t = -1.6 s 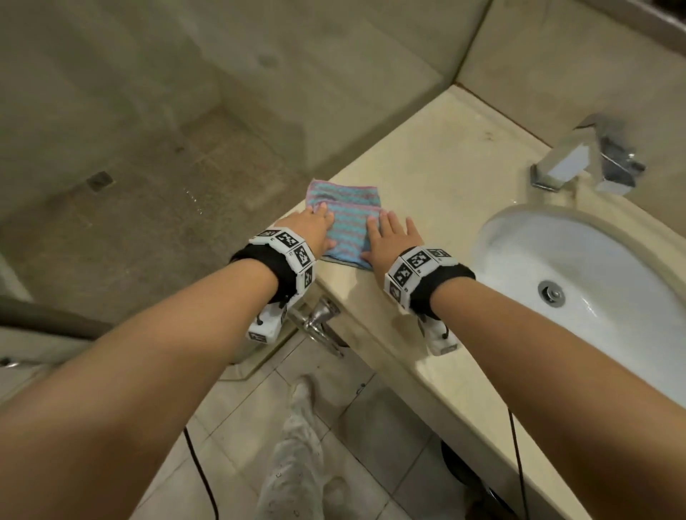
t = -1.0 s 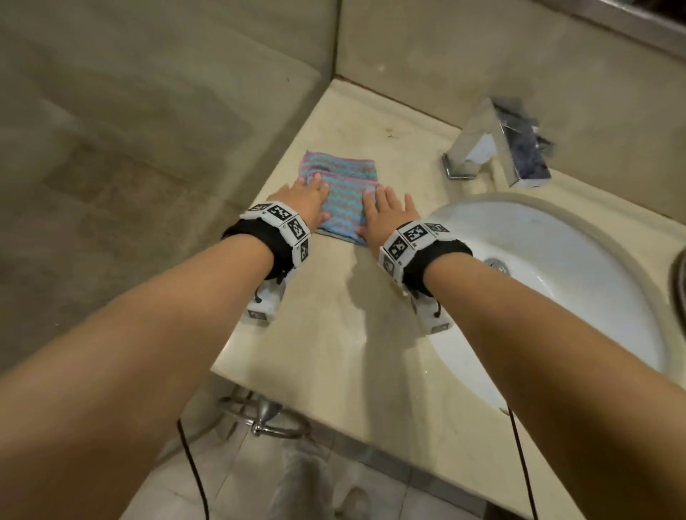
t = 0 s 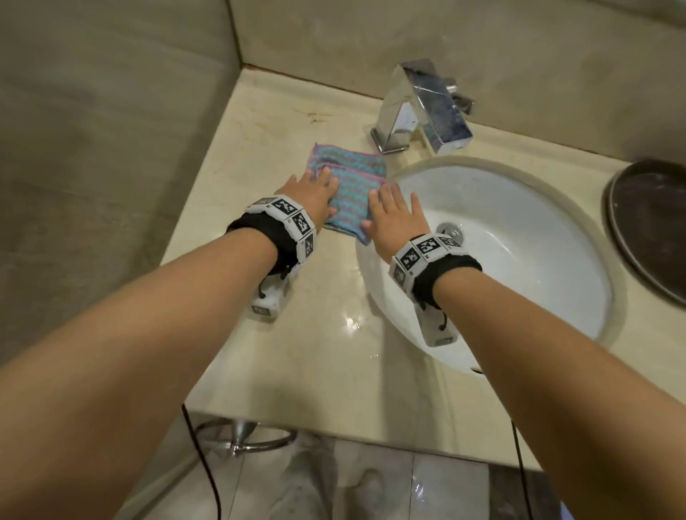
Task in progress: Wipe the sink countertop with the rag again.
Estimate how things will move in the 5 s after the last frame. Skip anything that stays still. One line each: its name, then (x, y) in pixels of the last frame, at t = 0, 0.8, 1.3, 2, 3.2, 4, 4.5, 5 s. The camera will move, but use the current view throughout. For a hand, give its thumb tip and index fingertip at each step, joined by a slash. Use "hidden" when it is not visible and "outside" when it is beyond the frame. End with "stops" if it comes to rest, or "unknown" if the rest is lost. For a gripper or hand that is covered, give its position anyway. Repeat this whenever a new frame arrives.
blue and pink striped rag: (348, 190) (327, 310) (375, 383) (575, 421) outside outside outside (600, 411)
left hand: (332, 206)/(334, 178) (319, 345)/(313, 300) (371, 427)/(360, 370) (550, 454)/(555, 399) outside outside outside (578, 446)/(584, 396)
right hand: (365, 218)/(375, 188) (346, 347)/(332, 302) (394, 427)/(378, 376) (570, 461)/(570, 411) outside outside outside (596, 449)/(600, 400)

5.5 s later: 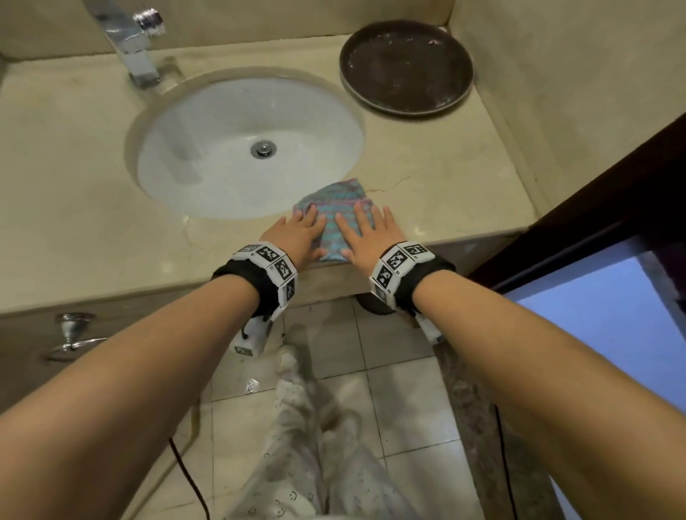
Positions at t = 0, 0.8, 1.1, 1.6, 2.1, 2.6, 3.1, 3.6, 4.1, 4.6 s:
blue and pink striped rag: (334, 215) (503, 204) (490, 196) (420, 150) (365, 121) (288, 39) (311, 60) (247, 58) (191, 63) (181, 80)
left hand: (324, 248)/(324, 212) (485, 233)/(497, 202) (470, 212)/(485, 193) (400, 164)/(414, 148) (365, 139)/(354, 131) (272, 43)/(281, 38) (244, 103)/(242, 93) (207, 115)/(210, 117) (187, 122)/(193, 126) (175, 125)/(179, 130)
right hand: (341, 246)/(339, 213) (491, 239)/(509, 208) (485, 238)/(502, 197) (424, 181)/(425, 149) (374, 118)/(368, 120) (308, 33)/(299, 36) (309, 62)/(310, 40) (239, 76)/(229, 51) (193, 93)/(167, 66) (193, 94)/(163, 88)

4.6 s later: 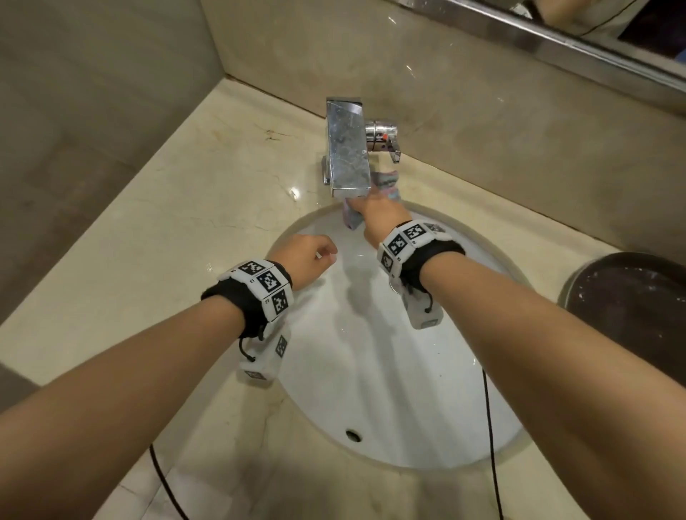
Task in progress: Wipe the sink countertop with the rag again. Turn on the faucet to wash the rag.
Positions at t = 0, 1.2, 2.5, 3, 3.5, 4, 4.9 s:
blue and pink striped rag: (372, 198) (358, 256) (342, 258) (350, 258) (338, 265) (351, 255) (338, 257)
left hand: (333, 253)/(334, 250) (349, 239)/(351, 255) (340, 238)/(344, 236) (349, 237)/(354, 213) (347, 236)/(318, 243) (350, 229)/(349, 221) (329, 219)/(330, 221)
right hand: (374, 223)/(348, 193) (423, 193)/(388, 145) (350, 245)/(347, 228) (349, 243)/(366, 239) (349, 245)/(362, 239) (344, 219)/(350, 214) (351, 232)/(352, 222)

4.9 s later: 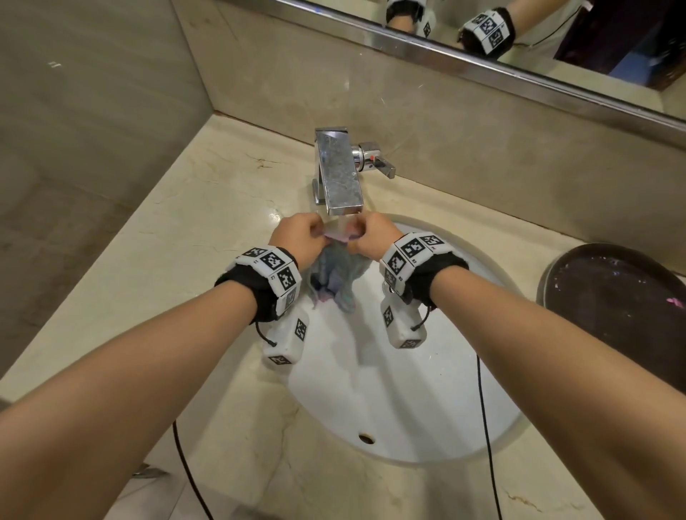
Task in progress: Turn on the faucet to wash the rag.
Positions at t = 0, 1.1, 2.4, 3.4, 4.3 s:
right hand: (346, 246)/(346, 237) (350, 241)/(354, 239) (348, 243)/(346, 234) (362, 249)/(359, 244) (357, 247)/(355, 247)

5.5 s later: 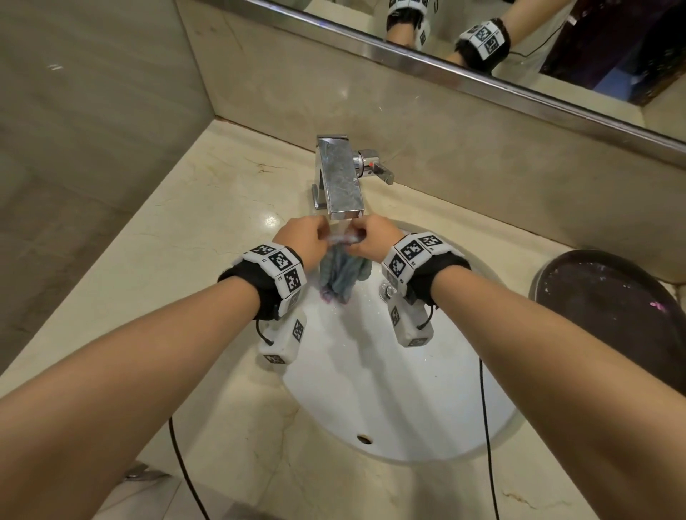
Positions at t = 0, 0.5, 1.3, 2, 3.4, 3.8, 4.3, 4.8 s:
left hand: (327, 238)/(327, 235) (331, 254)/(331, 241) (327, 238)/(331, 234) (323, 238)/(321, 235) (325, 233)/(330, 233) (338, 258)/(329, 228) (333, 236)/(330, 235) (337, 241)/(333, 240)
right hand: (350, 246)/(347, 239) (339, 243)/(341, 239) (347, 245)/(348, 239) (350, 238)/(349, 236) (341, 265)/(350, 259) (339, 240)/(335, 234) (355, 255)/(363, 258) (343, 250)/(342, 236)

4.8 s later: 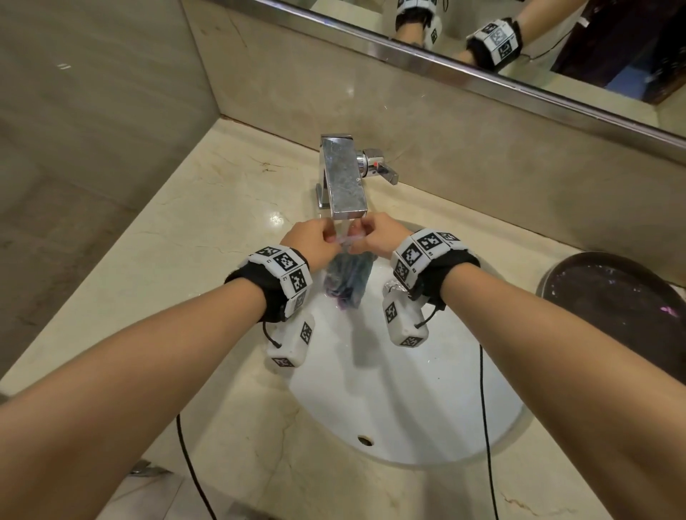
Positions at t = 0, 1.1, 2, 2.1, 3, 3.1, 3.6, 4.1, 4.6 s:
left hand: (340, 241)/(336, 240) (333, 248)/(328, 251) (332, 254)/(328, 241) (342, 255)/(336, 228) (338, 258)/(333, 244) (342, 250)/(335, 246) (346, 238)/(344, 242) (352, 245)/(343, 237) (338, 259)/(337, 244)
right hand: (346, 250)/(345, 236) (353, 257)/(353, 246) (358, 249)/(353, 246) (353, 248)/(346, 239) (349, 241)/(348, 240) (351, 240)/(348, 238) (373, 247)/(371, 248) (348, 245)/(351, 240) (345, 241)/(343, 240)

